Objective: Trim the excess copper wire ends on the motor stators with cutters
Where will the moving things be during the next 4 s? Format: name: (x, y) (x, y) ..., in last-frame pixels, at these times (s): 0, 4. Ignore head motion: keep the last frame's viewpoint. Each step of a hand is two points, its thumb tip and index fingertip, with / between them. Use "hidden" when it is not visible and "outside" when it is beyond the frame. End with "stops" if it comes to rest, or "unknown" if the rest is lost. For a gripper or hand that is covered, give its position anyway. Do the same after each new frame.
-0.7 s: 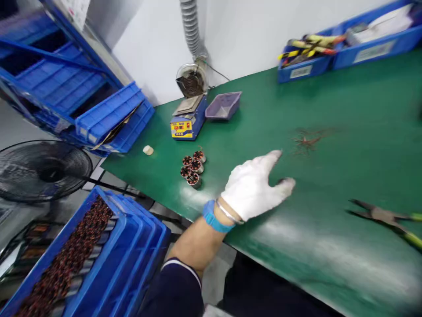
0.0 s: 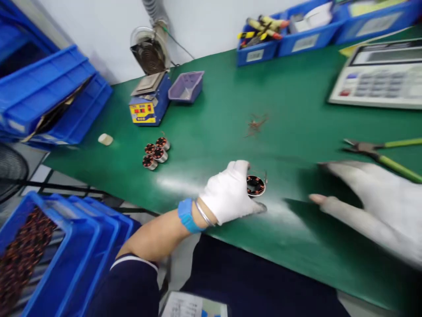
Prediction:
left hand: (261, 206)/(246, 166) (270, 193)/(268, 180)

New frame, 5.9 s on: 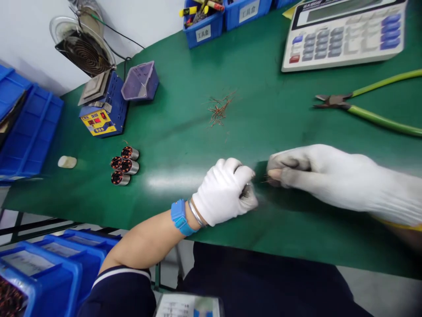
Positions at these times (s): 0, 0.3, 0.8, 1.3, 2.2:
copper-wound motor stator: (247, 188) (247, 189) (246, 181) (240, 180) (245, 185)
left hand: (245, 185)/(248, 180) (245, 186)/(247, 184) (247, 184)/(247, 177) (246, 174)/(239, 169) (247, 177)/(223, 187)

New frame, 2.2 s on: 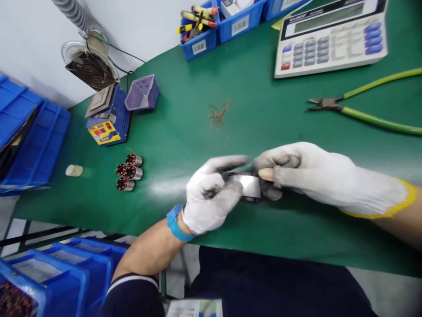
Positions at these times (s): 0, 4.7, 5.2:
copper-wound motor stator: (245, 187) (222, 171) (221, 177)
green-handled wire cutters: (337, 105) (263, 177) (286, 159)
left hand: (245, 179)/(224, 189) (229, 169)/(230, 173) (235, 183)/(228, 159)
right hand: (252, 174)/(260, 182) (280, 200)/(266, 174) unknown

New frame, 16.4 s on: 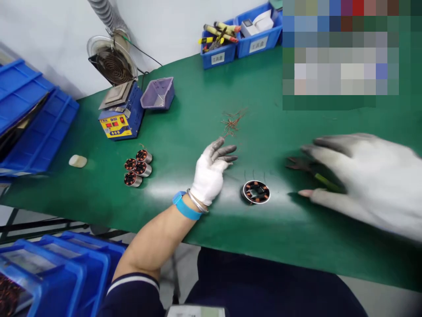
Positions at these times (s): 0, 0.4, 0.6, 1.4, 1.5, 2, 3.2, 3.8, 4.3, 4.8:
copper-wound motor stator: (255, 193) (277, 177) outside hidden hidden hidden hidden hidden hidden hidden
copper-wound motor stator: (144, 156) (144, 156) (168, 161) (257, 179) (257, 179) (260, 180) (258, 182) (259, 183) (254, 181) (253, 181)
green-handled wire cutters: (313, 172) (370, 147) stops
left hand: (231, 161)/(223, 141) (205, 146)/(193, 129) unknown
right hand: (297, 183)/(302, 156) (283, 180)/(284, 176) outside (285, 193)/(288, 179) (262, 188)/(268, 175) (273, 171)/(279, 172) (304, 161)/(315, 164) (287, 187)/(289, 187) (274, 168)/(274, 168) (270, 168)/(264, 156)

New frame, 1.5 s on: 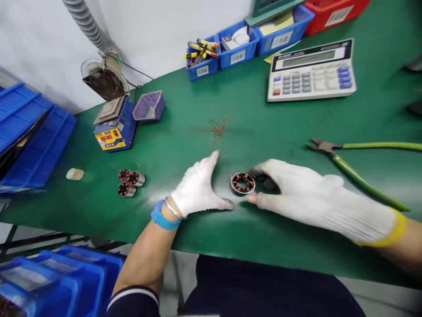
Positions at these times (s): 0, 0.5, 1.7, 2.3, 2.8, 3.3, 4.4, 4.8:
left hand: (237, 210)/(219, 152) (256, 194)/(238, 152) (252, 198)/(243, 179) (252, 197)/(242, 180) (248, 195)/(236, 180) (247, 195)/(236, 181) (248, 191)/(246, 181) (243, 190)/(244, 183)
right hand: (247, 192)/(253, 179) (257, 175)/(263, 176) (284, 165)/(295, 166) (268, 190)/(274, 190) (257, 172)/(259, 172) (251, 173)/(248, 161) unknown

